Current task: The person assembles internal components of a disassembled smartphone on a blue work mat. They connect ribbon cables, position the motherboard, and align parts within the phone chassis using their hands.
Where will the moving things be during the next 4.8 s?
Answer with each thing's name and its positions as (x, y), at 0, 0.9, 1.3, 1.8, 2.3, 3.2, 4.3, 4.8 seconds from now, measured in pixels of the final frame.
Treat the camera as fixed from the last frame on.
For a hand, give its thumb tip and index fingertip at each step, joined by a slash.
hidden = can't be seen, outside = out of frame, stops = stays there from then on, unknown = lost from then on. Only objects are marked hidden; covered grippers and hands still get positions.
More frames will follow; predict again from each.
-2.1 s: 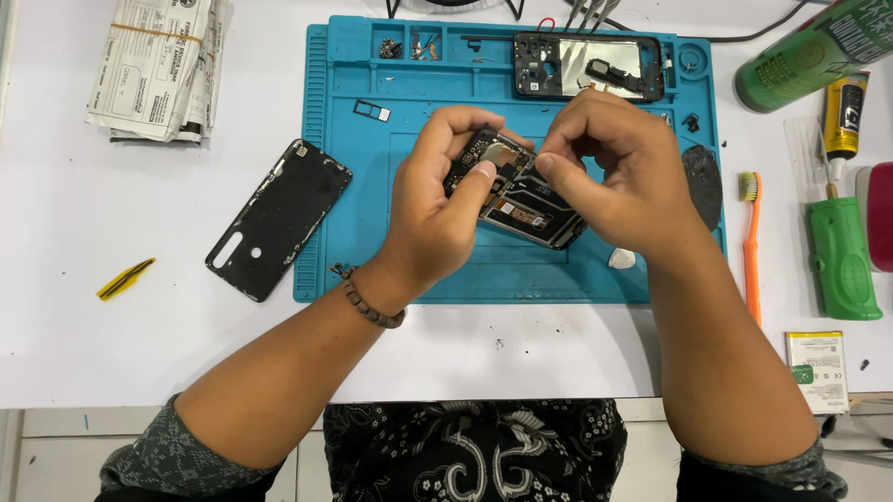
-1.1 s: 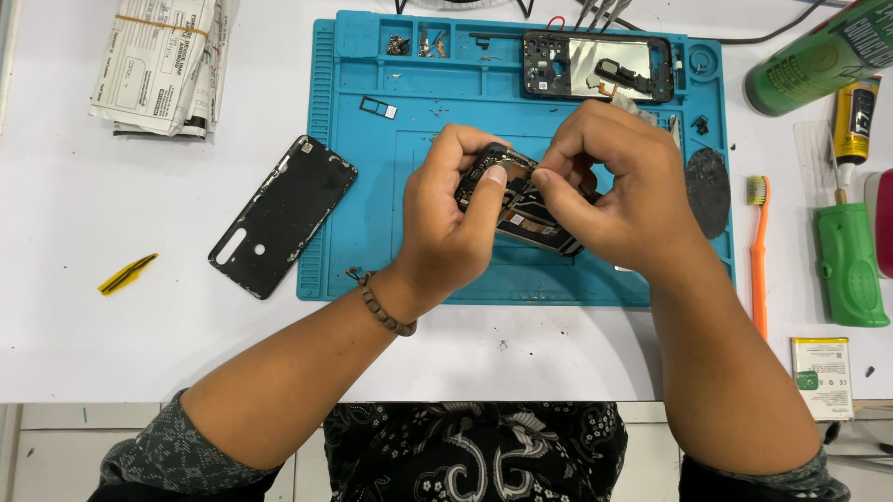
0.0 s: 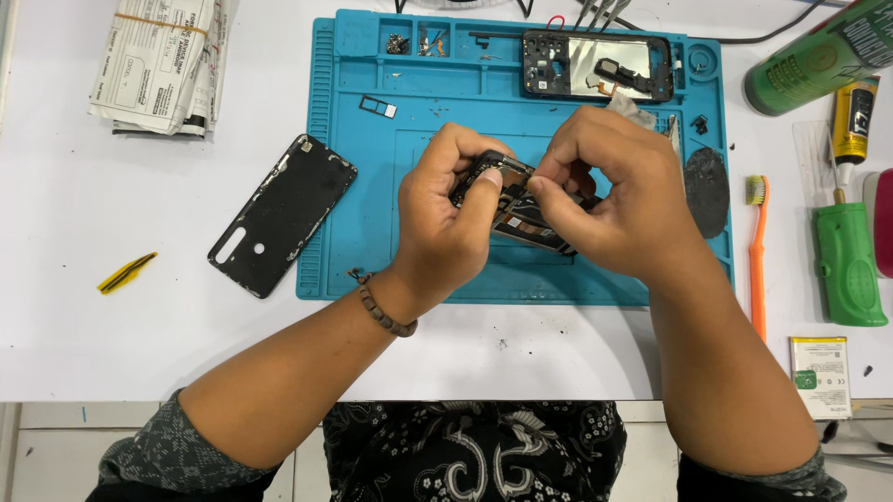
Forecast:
left hand: (491, 173)/(505, 169) (496, 167)/(504, 161) (497, 167)/(505, 161) (495, 165)/(503, 162) (495, 166)/(504, 162) (491, 161)/(492, 162) (503, 162)/(487, 155) (504, 153)/(504, 141)
right hand: (536, 176)/(555, 188) (535, 176)/(554, 186) (535, 175)/(554, 188) (534, 178)/(551, 189) (535, 180)/(552, 190) (529, 184)/(531, 162) (528, 185)/(519, 170) (540, 173)/(536, 156)

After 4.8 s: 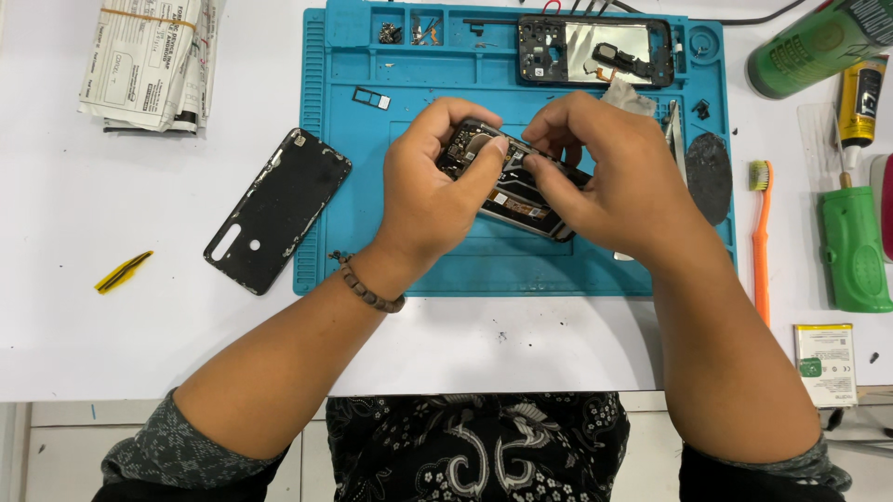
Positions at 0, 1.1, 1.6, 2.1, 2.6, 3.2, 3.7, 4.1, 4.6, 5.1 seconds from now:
opened black smartphone chassis with exposed circuitry: (513, 180) (516, 178) (519, 179) (524, 180) (527, 172) (534, 181) (524, 197) (532, 194) (529, 189) (524, 191)
left hand: (500, 142)/(500, 130) (506, 143)/(498, 123) (506, 149)/(505, 153) (510, 155)/(514, 155) (510, 146)/(506, 156) (524, 150)/(498, 178) (527, 154)/(518, 179) (520, 152)/(515, 177) (507, 151)/(520, 137) (507, 156)/(522, 151)
right hand: (538, 162)/(533, 144) (537, 164)/(531, 152) (532, 162)/(522, 151) (538, 168)/(526, 146) (561, 170)/(554, 113) (551, 148)/(560, 82) (543, 166)/(544, 98) (539, 167)/(559, 87) (541, 137)/(577, 119) (536, 134)/(551, 136)

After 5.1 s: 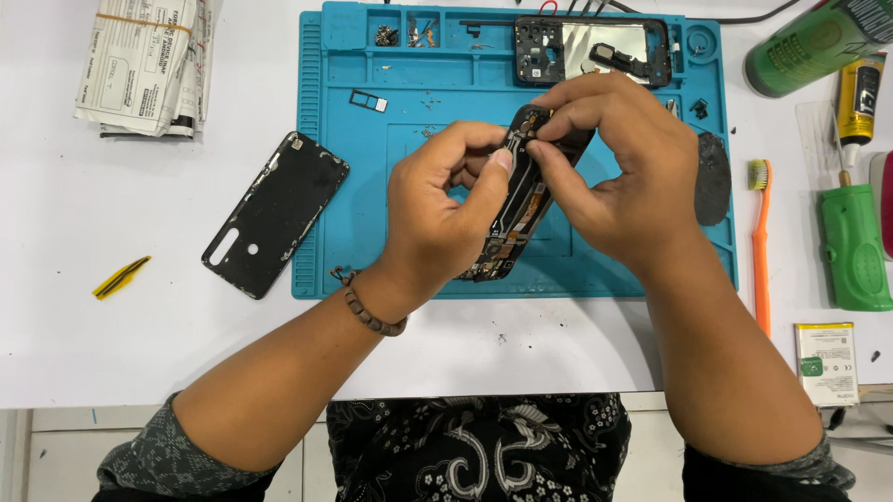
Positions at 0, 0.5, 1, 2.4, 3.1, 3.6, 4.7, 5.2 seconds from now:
left hand: (504, 157)/(519, 152) (506, 162)/(517, 156) (506, 161)/(519, 152) (505, 156)/(512, 162) (490, 148)/(502, 162) (499, 150)/(509, 157) (501, 152)/(508, 159) (512, 157)/(520, 145)
right hand: (533, 135)/(548, 137) (537, 133)/(550, 139) (536, 139)/(549, 145) (550, 125)/(558, 130) (532, 145)/(536, 152) (536, 149)/(542, 149) stops

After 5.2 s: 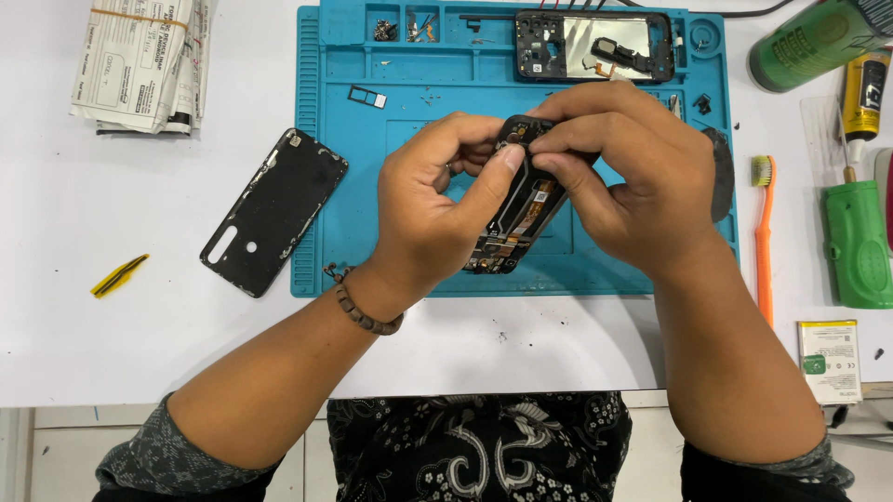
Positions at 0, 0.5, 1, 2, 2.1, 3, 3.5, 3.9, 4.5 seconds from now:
left hand: (512, 153)/(520, 141) (506, 153)/(512, 150) (505, 156)/(511, 153) (506, 164)/(510, 152) (505, 164)/(508, 156) (509, 161)/(509, 153) (510, 165)/(508, 159) (511, 172)/(502, 168) (510, 171)/(500, 168)
right hand: (542, 142)/(538, 150) (536, 148)/(537, 150) (543, 148)/(545, 149) (533, 145)/(532, 154) (530, 146)/(532, 154) (532, 143)/(533, 153) (539, 156)/(558, 130) (539, 159)/(558, 133) (540, 160)/(555, 139)

